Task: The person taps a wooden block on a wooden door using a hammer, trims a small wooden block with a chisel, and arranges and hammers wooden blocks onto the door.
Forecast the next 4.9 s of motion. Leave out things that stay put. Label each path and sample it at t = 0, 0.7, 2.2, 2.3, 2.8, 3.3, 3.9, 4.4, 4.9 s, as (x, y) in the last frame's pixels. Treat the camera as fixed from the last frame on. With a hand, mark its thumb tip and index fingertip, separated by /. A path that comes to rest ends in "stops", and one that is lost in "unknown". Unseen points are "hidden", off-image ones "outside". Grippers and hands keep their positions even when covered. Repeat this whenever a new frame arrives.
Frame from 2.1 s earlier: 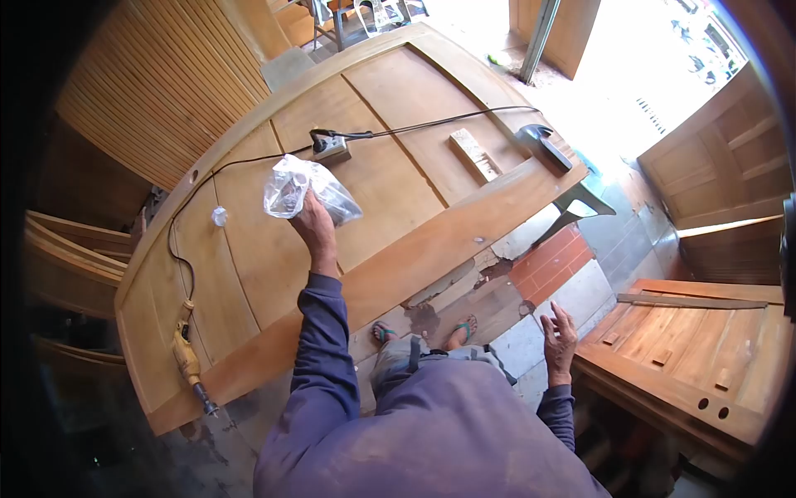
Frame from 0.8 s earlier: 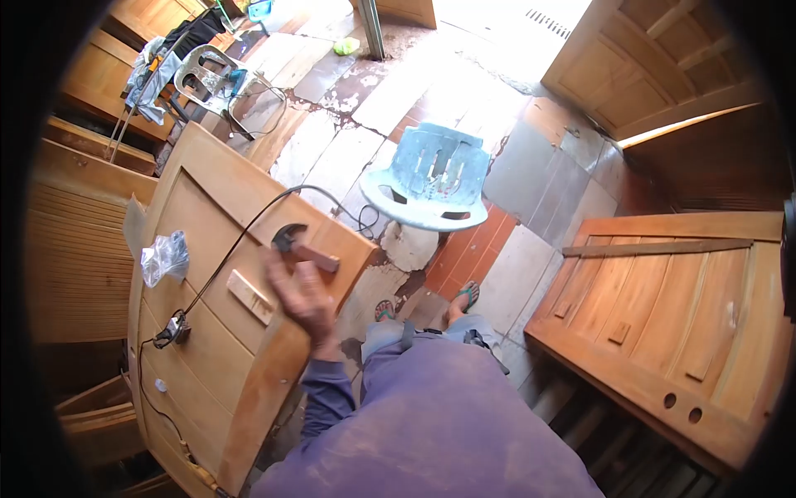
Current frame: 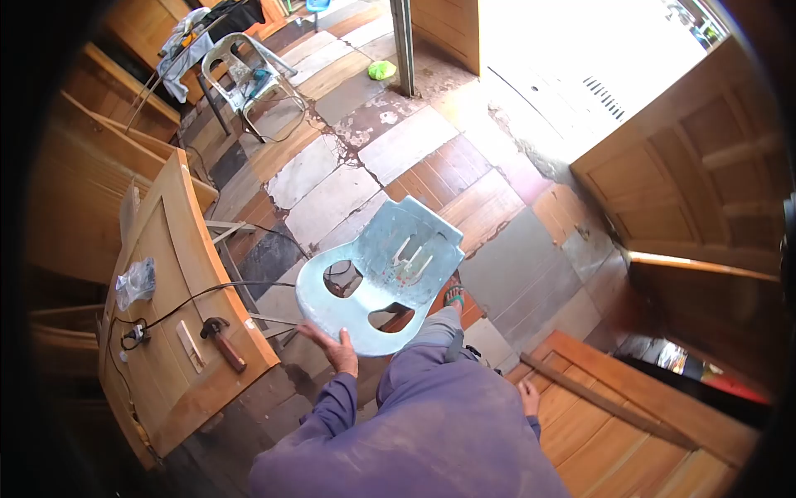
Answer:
light blue plastic chair: (379, 271) (407, 184) (366, 496) outside outside outside outside outside outside
left hand: (339, 328)/(318, 319) (393, 211)/(396, 213) outside outside outside outside outside outside outside
right hand: (518, 384)/(520, 380) (551, 186)/(549, 187) (418, 287)/(420, 284) (392, 288)/(393, 286) (308, 385)/(312, 376) (263, 431)/(265, 424) (235, 457)/(238, 451) (229, 478)/(231, 473) (217, 489)/(219, 483)

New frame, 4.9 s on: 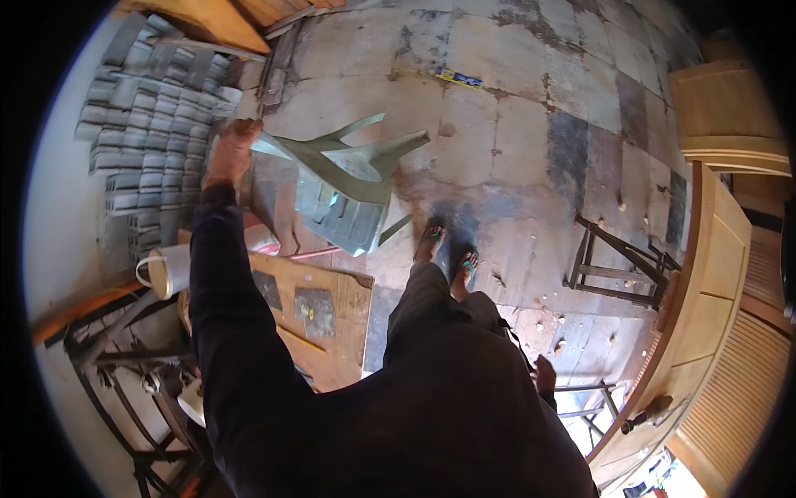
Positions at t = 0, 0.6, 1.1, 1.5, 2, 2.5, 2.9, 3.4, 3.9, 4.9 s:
light blue plastic chair: (342, 187) (374, 111) (321, 109) (308, 93) (316, 109) (353, 260) stops
left hand: (249, 142)/(263, 126) (361, 70)/(391, 49) (237, 96)/(241, 69) (324, 123)/(317, 101) (351, 173)/(353, 146) (330, 228)/(327, 217) (430, 207)/(426, 187) (521, 420)/(527, 414) outside outside
right hand: (539, 358)/(538, 354) (505, 378)/(508, 373) (514, 363)/(516, 360) (501, 377)/(501, 380) (510, 386)/(515, 385) (494, 384)/(497, 382) (457, 418)/(459, 414) (424, 446)/(422, 441) (403, 440)/(400, 435) outside

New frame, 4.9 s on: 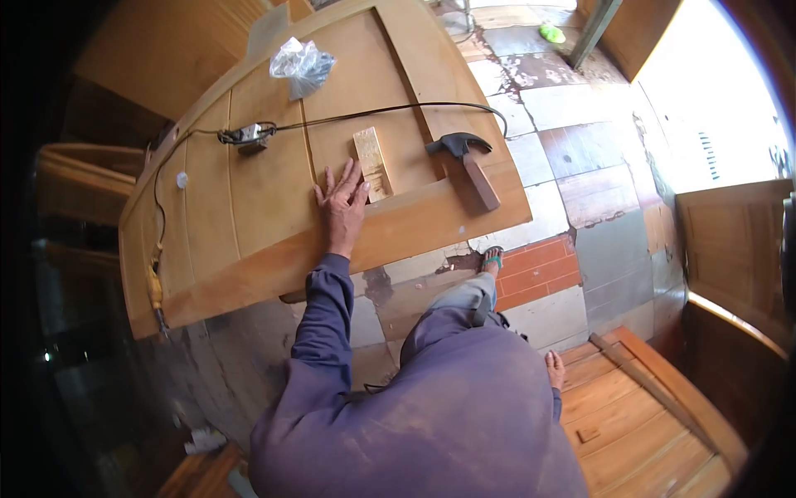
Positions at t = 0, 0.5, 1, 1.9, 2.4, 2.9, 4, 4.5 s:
left hand: (368, 185)/(359, 163) (363, 184)/(354, 167) (360, 154)/(338, 145) (340, 153)/(312, 157) (401, 24)/(378, 40) (388, 10)/(368, 14) outside outside
right hand: (549, 352)/(549, 349) (597, 300)/(594, 302) (632, 189)/(629, 193) (590, 83)/(590, 92) (544, 28)/(545, 36) outside/(494, 3) outside outside

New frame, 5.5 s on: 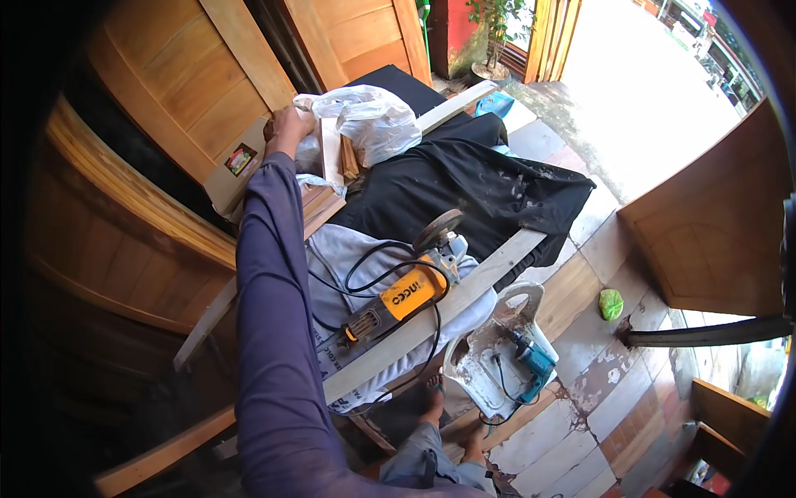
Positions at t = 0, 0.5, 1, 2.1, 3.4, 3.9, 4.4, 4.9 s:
small wooden block: hidden (299, 114) (240, 94) outside (658, 461) (659, 494) outside outside
small pale wooden block: hidden hidden (231, 102) outside hidden hidden hidden hidden
small narrow wooden block: hidden hidden (217, 109) outside hidden hidden hidden hidden
left hand: (312, 117)/(294, 115) (310, 123)/(280, 116) (227, 112)/(229, 100) outside (650, 476)/(653, 467) outside outside outside
right hand: (531, 483)/(534, 478) (526, 486)/(529, 478) outside/(526, 492) outside unknown

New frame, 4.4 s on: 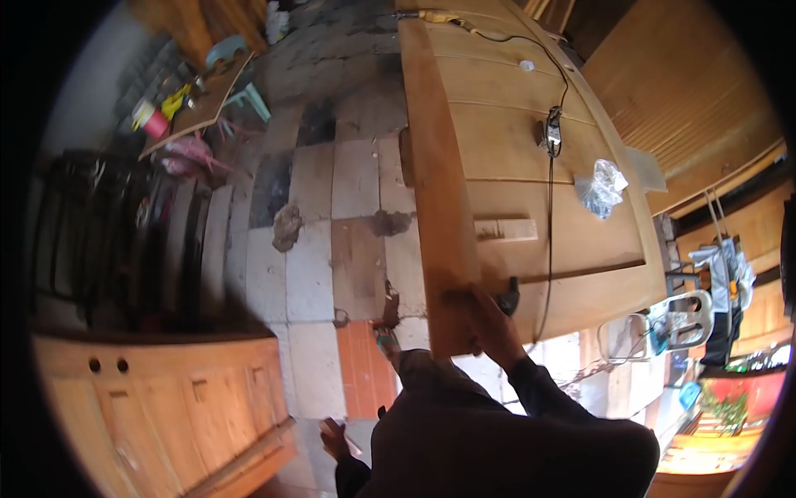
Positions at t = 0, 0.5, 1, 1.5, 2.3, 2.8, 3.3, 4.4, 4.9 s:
claw hammer: (488, 299) (493, 293) (490, 278) (483, 140) (495, 135) stops
small wooden block: (346, 442) (299, 320) (274, 187) (362, 71) (458, 41) (466, 71) (466, 71) (463, 54) (460, 53)
small pale wooden block: hidden hidden hidden (364, 71) (470, 41) (471, 50) (458, 44) stops
small narrow wooden block: hidden hidden hidden (363, 62) (469, 31) (473, 37) (460, 33) stops
left hand: (343, 423)/(328, 429) (300, 354)/(277, 356) (282, 179)/(271, 172) (372, 67)/(365, 56) (474, 39)/(472, 31) (482, 43)/(479, 37) (453, 50)/(462, 46) (459, 44)/(461, 50) (458, 44)/(461, 50)
right hand: (470, 317)/(471, 289) (455, 293)/(470, 289) (463, 277)/(483, 268) (462, 138)/(482, 133) (482, 132)/(502, 134) (485, 132)/(504, 134) (463, 76)/(471, 77) (455, 48)/(453, 54) (455, 45)/(453, 52)

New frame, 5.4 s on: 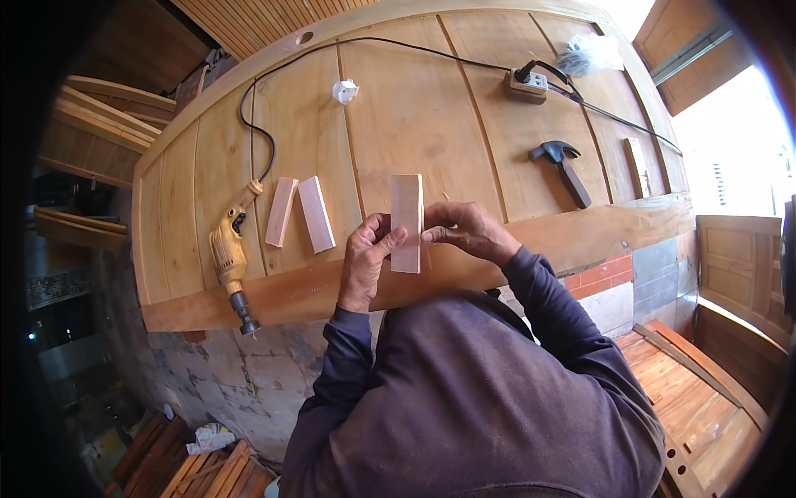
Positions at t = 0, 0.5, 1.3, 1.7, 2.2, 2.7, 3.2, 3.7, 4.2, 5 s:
small wooden block: (407, 224) (409, 239) (389, 241) (424, 236) (428, 242) (420, 249) (409, 227) (424, 231) (415, 227) (427, 253)
left hand: (403, 228)/(401, 222) (403, 242)/(403, 235) (381, 249)/(385, 241) (414, 240)/(422, 236) (421, 247)/(423, 242) (408, 251)/(414, 245) (376, 241)/(397, 229) (410, 246)/(425, 238) (400, 227)/(418, 234) (407, 257)/(427, 259)
right hand: (423, 231)/(423, 225) (430, 230)/(429, 225) (509, 283)/(520, 280) (482, 239)/(479, 234) (448, 225)/(445, 229) (437, 232)/(432, 234) (426, 248)/(421, 225) (465, 227)/(468, 199) (440, 273)/(441, 249) (424, 317)/(430, 279)

